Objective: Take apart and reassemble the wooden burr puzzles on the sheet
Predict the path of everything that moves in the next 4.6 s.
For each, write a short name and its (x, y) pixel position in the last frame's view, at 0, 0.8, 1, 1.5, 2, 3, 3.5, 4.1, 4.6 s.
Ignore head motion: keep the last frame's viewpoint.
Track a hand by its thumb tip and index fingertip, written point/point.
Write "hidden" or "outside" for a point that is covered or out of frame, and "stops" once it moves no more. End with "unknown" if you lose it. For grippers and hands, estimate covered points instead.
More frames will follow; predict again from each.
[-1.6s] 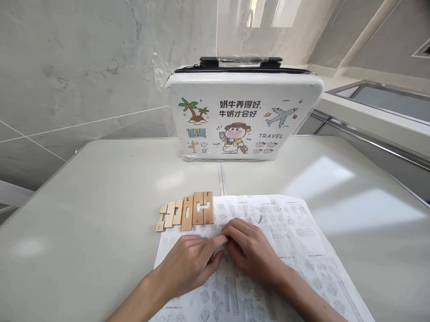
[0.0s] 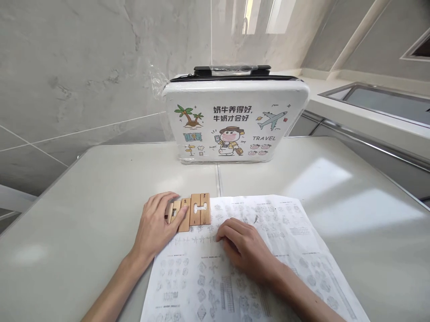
chunky notched wooden burr puzzle: (173, 211) (168, 213) (176, 226) (206, 268) (213, 240) (223, 220) (221, 220) (220, 229) (222, 225)
left hand: (185, 207)/(180, 198) (177, 209)/(171, 207) (185, 223)/(183, 214) (218, 284)/(221, 252) (208, 243)/(208, 216) (201, 223)/(205, 235) (207, 228)/(215, 223) (219, 244)/(210, 214) (203, 222)/(211, 219)
right hand: (229, 237)/(219, 245) (230, 237)/(219, 245) (222, 243)/(212, 245) (203, 272)/(200, 275) (219, 236)/(206, 233) (228, 217)/(221, 233) (222, 227)/(217, 228) (220, 236)/(213, 229) (228, 226)/(219, 216)

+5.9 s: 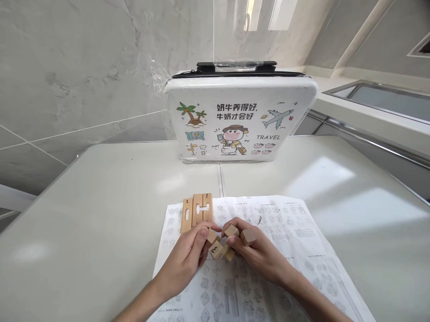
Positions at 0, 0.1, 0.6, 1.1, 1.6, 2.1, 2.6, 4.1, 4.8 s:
chunky notched wooden burr puzzle: (225, 243) (225, 243) (227, 231) (229, 238) (225, 251) (224, 246) (222, 251) (220, 248) (202, 227)
left hand: (208, 227)/(219, 232) (208, 227)/(218, 233) (205, 222)/(214, 239) (227, 248)/(229, 256) (238, 256)/(240, 256) (228, 247)/(220, 263) (219, 236)/(210, 258) (229, 251)/(222, 266) (197, 223)/(199, 243)
right hand: (224, 233)/(227, 244) (224, 234)/(226, 245) (237, 213)/(230, 225) (236, 222)/(226, 233) (226, 243)/(217, 247) (240, 232)/(232, 233) (226, 239)/(229, 250) (221, 240)/(230, 245) (207, 276)/(212, 267)

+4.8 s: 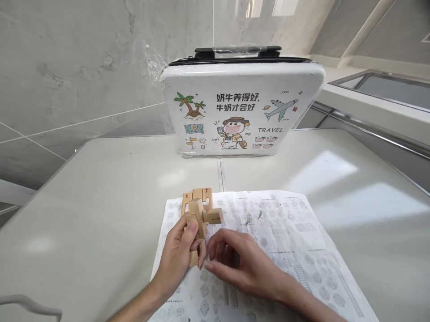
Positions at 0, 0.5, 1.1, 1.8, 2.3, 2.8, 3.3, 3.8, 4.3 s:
chunky notched wooden burr puzzle: (200, 222) (208, 230) (201, 213) (215, 227) (215, 228) (220, 236) (218, 235) (216, 239) (220, 242)
left hand: (195, 217)/(197, 238) (208, 234)/(207, 244) (190, 213)/(200, 230) (210, 226)/(203, 243) (205, 224)/(202, 242) (213, 229)/(217, 244) (212, 228)/(209, 247) (208, 254)/(210, 218) (230, 265)/(218, 218)
right hand: (205, 270)/(211, 261) (198, 273)/(200, 262) (233, 210)/(227, 218) (230, 226)/(225, 219) (234, 211)/(225, 217) (228, 217)/(221, 227) (221, 233)/(209, 235) (219, 246)/(210, 245) (231, 227)/(214, 247)

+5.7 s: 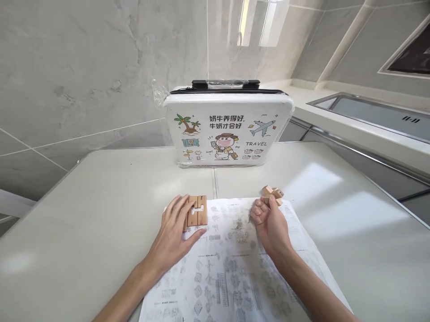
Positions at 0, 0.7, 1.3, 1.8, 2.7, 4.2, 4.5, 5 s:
flat wooden piece with oval slot: hidden hidden (184, 220) (184, 219) (198, 204) (202, 204) (213, 208) (214, 212)
flat wooden piece with C-shaped notch: (202, 210) (202, 210) (204, 215) (204, 217) (207, 228) (212, 213) (215, 214) (211, 206)
left hand: (202, 226)/(196, 201) (202, 232)/(205, 206) (193, 227)/(194, 204) (188, 220)/(180, 225) (196, 207)/(204, 216) (197, 218)/(204, 198) (206, 224)/(219, 205) (204, 225)/(211, 217)
right hand: (269, 192)/(265, 201) (273, 196)/(276, 199) (216, 231)/(215, 212) (210, 235)/(211, 209) (215, 231)/(209, 209) (216, 219)/(211, 234) (215, 218)/(219, 237) (215, 222)/(213, 237)

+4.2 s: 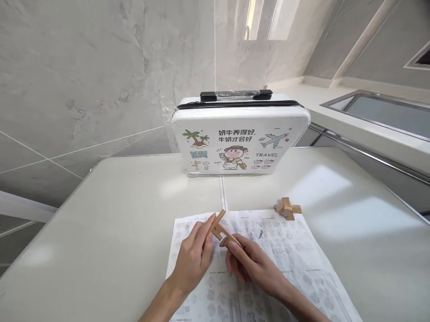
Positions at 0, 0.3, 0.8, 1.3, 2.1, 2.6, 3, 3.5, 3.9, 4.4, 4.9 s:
flat wooden piece with oval slot: (215, 224) (227, 229) (228, 234) (228, 233) (238, 223) (235, 231) (235, 233) (236, 233) (223, 254) (228, 239) (259, 205)
flat wooden piece with C-shaped notch: (209, 225) (209, 225) (209, 225) (209, 225) (208, 220) (223, 234) (220, 237) (225, 238) (231, 247) (232, 237) (264, 205)
flat wooden piece with C-shaped notch: (227, 237) (230, 239) (226, 229) (226, 228) (236, 217) (228, 226) (228, 232) (229, 231) (228, 245) (229, 242) (259, 208)
left hand: (209, 235)/(216, 214) (218, 241)/(231, 223) (217, 242)/(224, 235) (218, 240)/(222, 233) (204, 223)/(202, 237) (209, 232)/(214, 228) (207, 229)/(215, 230) (211, 231)/(214, 230) (220, 238)/(220, 233) (214, 229)/(218, 228) (219, 230)/(219, 225)
right hand: (229, 240)/(223, 252) (229, 239)/(232, 255) (227, 241)/(226, 253) (227, 238)/(222, 249) (238, 226)/(232, 237) (232, 236)/(229, 248) (234, 242)/(230, 254) (234, 244)/(232, 255) (232, 261)/(229, 280) (233, 253)/(229, 273) (260, 211)/(255, 218)

